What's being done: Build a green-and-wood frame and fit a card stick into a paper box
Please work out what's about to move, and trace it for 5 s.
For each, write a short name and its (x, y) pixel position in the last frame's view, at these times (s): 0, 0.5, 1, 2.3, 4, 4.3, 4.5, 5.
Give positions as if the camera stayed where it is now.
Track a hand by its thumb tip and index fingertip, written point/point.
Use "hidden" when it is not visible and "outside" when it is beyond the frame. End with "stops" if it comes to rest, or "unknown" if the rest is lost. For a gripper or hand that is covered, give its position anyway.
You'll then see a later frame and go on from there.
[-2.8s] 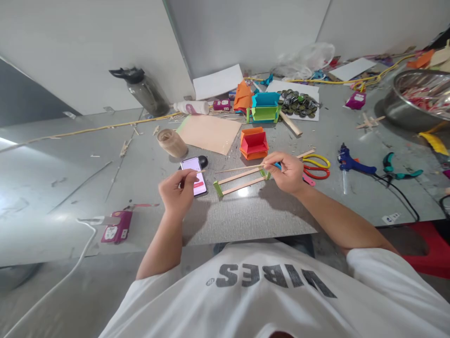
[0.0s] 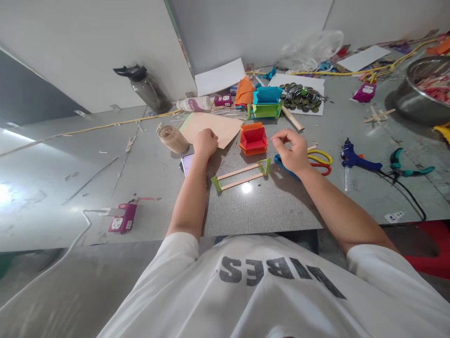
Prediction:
beige paper sheet: (214, 128) (210, 125) (204, 122) hidden hidden hidden (346, 266) (397, 307)
right hand: (271, 136)/(269, 142) (208, 130)/(227, 134) (222, 128)/(218, 129) unknown

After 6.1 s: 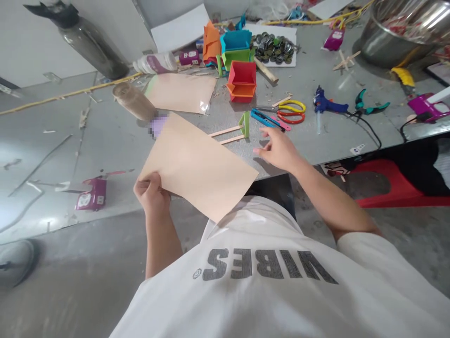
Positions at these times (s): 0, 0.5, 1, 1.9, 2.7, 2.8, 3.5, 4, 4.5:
green-and-wood stick frame: (229, 134) (222, 124) (231, 105) (245, 96) stops
beige paper sheet: (198, 166) (205, 181) (207, 175) (209, 178) (211, 168) (210, 166) (238, 148) (237, 148) (223, 148)
red-orange paper box: (242, 81) (250, 69) (253, 74) stops
left hand: (163, 169)/(155, 178) (163, 166)/(158, 173) (167, 168)/(158, 171) (166, 171)/(158, 168) (172, 174)/(160, 162) (172, 174)/(159, 162) (239, 192)/(238, 185) (239, 187)/(238, 169) (230, 172)/(226, 155)
right hand: (256, 150)/(255, 133) (234, 134)/(248, 131) (243, 104)/(247, 110) (314, 121)/(317, 131) (241, 200)/(236, 195) (238, 204)/(233, 194) (247, 180)/(242, 173) (241, 188)/(242, 171) (246, 179)/(236, 176)

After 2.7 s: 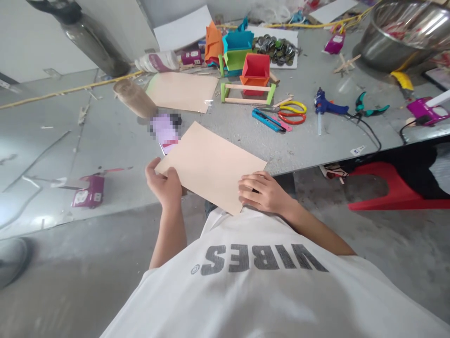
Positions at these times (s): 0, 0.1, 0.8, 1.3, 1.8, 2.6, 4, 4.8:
beige paper sheet: (211, 166) (210, 164) (239, 146) (238, 146) (224, 146) (216, 149) (209, 150) (214, 150)
left hand: (172, 171)/(160, 159) (171, 171)/(159, 159) (239, 191)/(238, 183) (239, 186)/(238, 168) (230, 170)/(227, 154) (238, 175)/(236, 167) stops
right hand: (240, 198)/(236, 194) (238, 203)/(233, 193) (248, 178)/(242, 172) (241, 187)/(242, 170) (246, 178)/(236, 175) (252, 193)/(247, 188) (253, 182)/(250, 183) (248, 179)/(246, 185)

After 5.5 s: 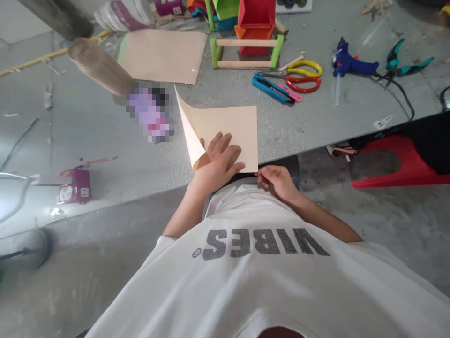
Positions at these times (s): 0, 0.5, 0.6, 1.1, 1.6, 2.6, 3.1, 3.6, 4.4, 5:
beige paper sheet: (218, 130) (226, 132) (226, 132) (227, 131) (229, 136) (228, 137) stops
left hand: (239, 163)/(238, 154) (243, 165)/(240, 155) (243, 165)/(239, 154) (242, 163)/(240, 156) (229, 153)/(221, 160) (222, 157)/(217, 160) (222, 157)/(215, 160) unknown

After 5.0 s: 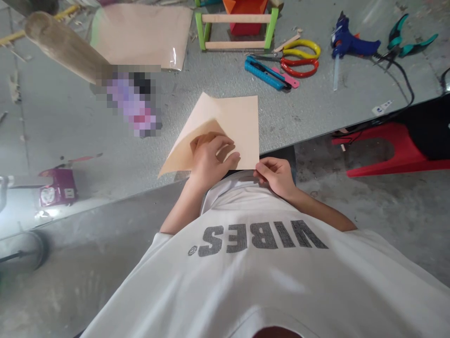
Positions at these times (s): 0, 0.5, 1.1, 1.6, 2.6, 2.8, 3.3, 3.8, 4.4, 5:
beige paper sheet: (218, 130) (221, 122) (222, 122) (221, 121) (204, 121) (209, 121) (215, 122) (218, 120) (217, 121) (210, 121)
left hand: (235, 155)/(231, 149) (237, 155)/(235, 147) (239, 155)/(236, 147) (236, 153)/(235, 146) (235, 154)/(236, 145) (235, 153)/(236, 145) (235, 154)/(236, 145) (236, 154)/(235, 146) (246, 159)/(234, 148) (246, 159)/(235, 146)

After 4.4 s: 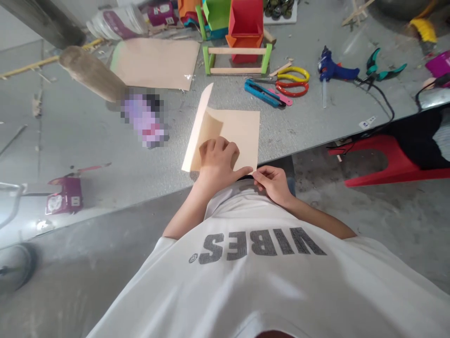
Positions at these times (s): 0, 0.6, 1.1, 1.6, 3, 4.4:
beige paper sheet: (220, 133) (213, 134) (217, 133) (218, 133) (232, 141) (238, 136)
left hand: (247, 168)/(235, 158) (247, 168)/(236, 156) (247, 167)/(236, 156) (246, 167)/(236, 156) (245, 170)/(248, 170) (242, 170)/(248, 170)

